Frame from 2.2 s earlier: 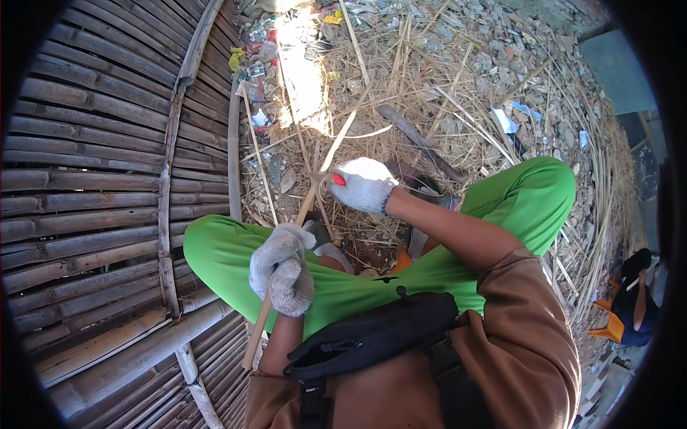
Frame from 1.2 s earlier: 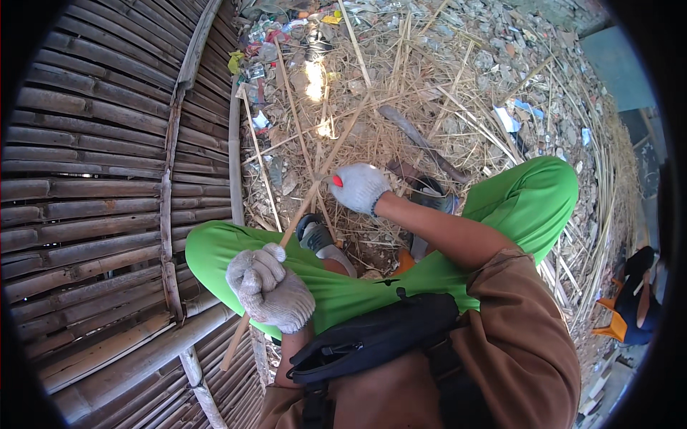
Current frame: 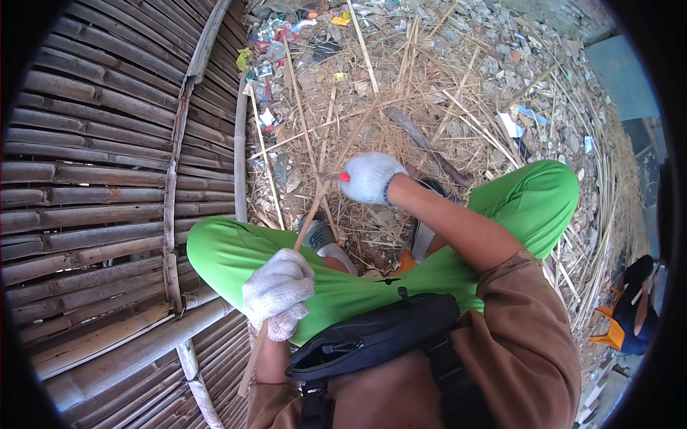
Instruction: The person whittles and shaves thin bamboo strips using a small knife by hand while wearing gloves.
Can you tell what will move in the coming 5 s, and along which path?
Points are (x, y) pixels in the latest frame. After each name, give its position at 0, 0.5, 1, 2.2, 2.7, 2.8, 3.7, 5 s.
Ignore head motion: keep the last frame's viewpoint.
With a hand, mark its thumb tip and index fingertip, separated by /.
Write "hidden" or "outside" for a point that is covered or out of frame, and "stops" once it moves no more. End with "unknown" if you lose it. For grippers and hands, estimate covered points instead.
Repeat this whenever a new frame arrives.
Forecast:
thin bamboo strip: (308, 220) (277, 223) (280, 213) (303, 194) (302, 198) (302, 200) (308, 199) (311, 201)
small red-handled knife: (342, 177) (367, 156) (343, 151) (333, 176) (329, 183) (344, 169) (337, 175) (337, 179)
left hand: (321, 318)/(312, 294) (229, 271)/(242, 268) (207, 264)/(217, 243) (224, 233)/(245, 212) (224, 235)/(246, 215) (222, 236)/(245, 217) (226, 239)/(255, 225) (230, 239)/(250, 227)
right hand: (346, 182)/(360, 182) (362, 163)/(377, 157) (345, 156)/(353, 154) (329, 185)/(342, 183) (326, 190)/(339, 190) (337, 174)/(352, 178) (335, 180)/(349, 184) (333, 184)/(346, 185)

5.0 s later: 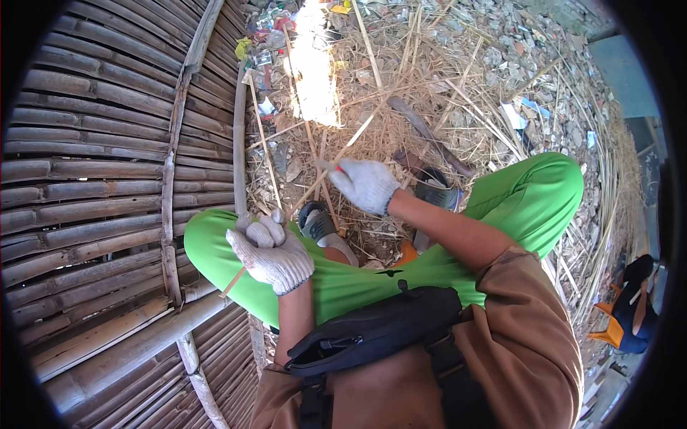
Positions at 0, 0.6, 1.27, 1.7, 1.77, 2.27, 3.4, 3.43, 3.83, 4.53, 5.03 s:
thin bamboo strip: (309, 191) (319, 190) (332, 195) (329, 198) (335, 198) (353, 153) (364, 175) stops
small red-handled knife: (336, 168) (340, 169) (359, 157) (372, 166) (374, 184) (385, 104) (373, 162) (373, 163) (372, 159) (386, 134) (368, 161)
left hand: (227, 232)/(247, 219) (243, 246)/(275, 228) (305, 270)/(316, 242) (321, 276)/(305, 233) (329, 279)/(315, 239) (301, 232)/(337, 222) (346, 208)/(364, 206) (345, 209)/(364, 206) (341, 210)/(364, 202) (334, 213)/(361, 206) (336, 211)/(360, 202)
right hand: (332, 174)/(346, 174) (338, 174)/(348, 175) (364, 158)/(376, 162) (352, 145)/(359, 164) (352, 143)/(357, 163) (366, 99)/(370, 115) (370, 167)/(379, 168) (371, 167)/(380, 168) (372, 162)/(380, 162) (383, 138)/(391, 143) (369, 168)/(375, 166)

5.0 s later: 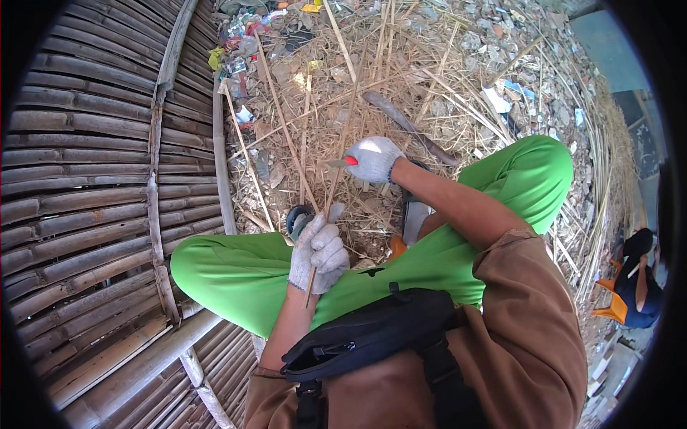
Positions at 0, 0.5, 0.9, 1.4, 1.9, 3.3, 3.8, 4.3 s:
thin bamboo strip: (337, 177) (348, 178) (342, 192) (340, 194) (333, 202) (332, 199) (320, 194) (320, 202)
small red-handled knife: (349, 161) (400, 112) (357, 156) (355, 172) (351, 174) (363, 127) (357, 119) (385, 91)
left hand: (317, 217)/(340, 206) (319, 233)/(344, 225) (313, 249)/(338, 238) (313, 248)/(337, 237) (305, 258)/(329, 247) (289, 279)/(317, 271) (271, 293)/(297, 288) (257, 332)/(284, 328)
right hand: (350, 168)/(357, 165) (388, 114)/(401, 118) (358, 160)/(367, 161) (358, 173)/(367, 173) (352, 179)/(362, 178) (362, 130)/(371, 131) (359, 120)/(368, 121) (386, 95)/(394, 94)

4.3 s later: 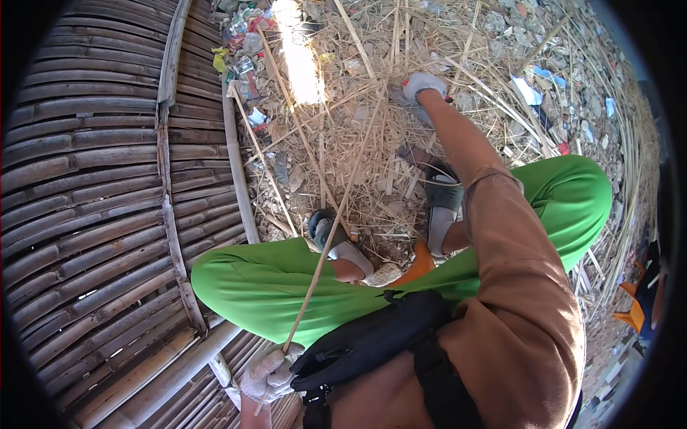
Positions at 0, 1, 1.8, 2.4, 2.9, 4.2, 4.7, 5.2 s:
thin bamboo strip: (337, 220) (319, 223) (330, 209) (321, 230) (319, 223) (319, 227) (320, 226) (322, 217)
small red-handled knife: (405, 83) (342, 170) (376, 80) (349, 207) (348, 189) (346, 194) (357, 162) (359, 143)
left hand: (276, 352)/(302, 346) (300, 292)/(319, 285) (292, 306)/(314, 301) (297, 301)/(317, 292) (295, 295)/(314, 285) stops
right hand: (406, 88)/(415, 85) (346, 173)/(358, 169) (378, 85)/(386, 83) (349, 214)/(363, 209) (348, 192)/(359, 188) (343, 196)/(357, 194) (351, 169)/(364, 169) (354, 150)/(364, 151)

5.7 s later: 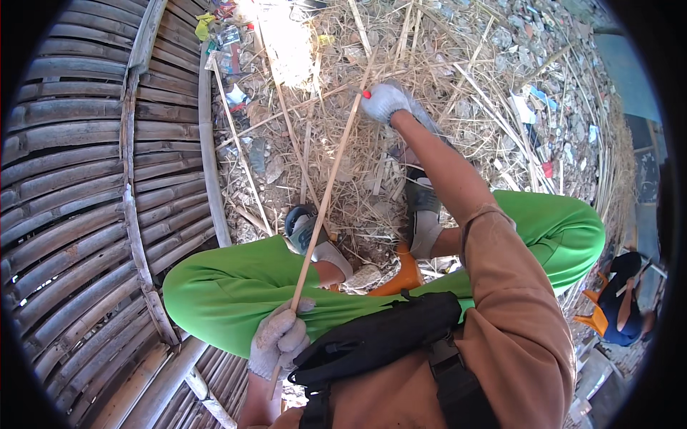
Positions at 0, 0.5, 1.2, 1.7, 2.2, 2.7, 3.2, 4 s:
thin bamboo strip: (323, 211) (322, 219) (308, 252) (314, 281) (312, 272) (311, 275) stops
small red-handled knife: (366, 94) (372, 81) (343, 166) (350, 180) (342, 181) (340, 209) (342, 177) (382, 109)
left hand: (287, 314)/(308, 305) (283, 313)/(310, 300) (284, 284)/(306, 273) (310, 328)/(312, 320) (313, 327)/(309, 320) (320, 334)/(313, 326) (316, 329)/(315, 327) (305, 357)/(305, 349)
right hand: (360, 98)/(371, 101) (372, 83)/(382, 85) (343, 177)/(357, 176) (348, 190)/(361, 187) (345, 187)/(359, 183) (340, 218)/(355, 213) (347, 183)/(358, 178) (380, 117)/(389, 118)

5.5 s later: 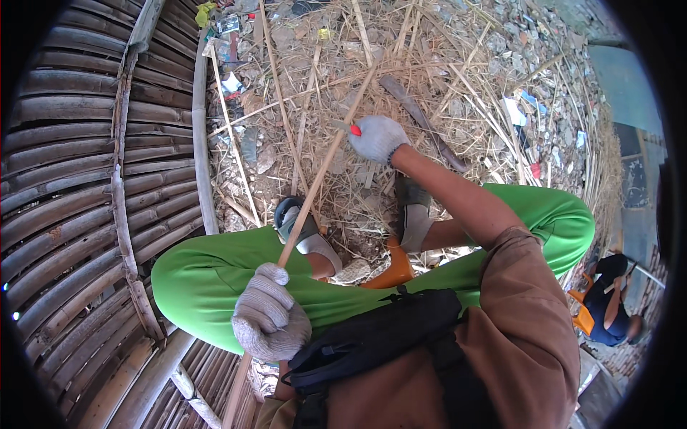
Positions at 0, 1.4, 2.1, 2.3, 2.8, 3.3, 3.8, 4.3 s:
thin bamboo strip: (297, 227) (301, 224) (288, 232) (285, 243) (289, 262) (279, 261) (288, 270) (329, 281)
small red-handled knife: (353, 129) (377, 82) (363, 95) (354, 131) (353, 141) (323, 179) (369, 149) (345, 217)
left hand: (236, 323)/(275, 332) (253, 329)/(279, 329) (248, 330)/(278, 331) (223, 316)/(262, 324) (235, 310)/(270, 321) (219, 296)/(253, 308) (236, 309)/(272, 313) (351, 343)/(327, 327)
right hand: (353, 134)/(364, 137) (378, 87)/(387, 88) (361, 98)/(371, 100) (349, 136)/(359, 144) (348, 144)/(357, 150) (308, 191)/(322, 193) (361, 151)/(370, 159) (347, 224)/(363, 219)

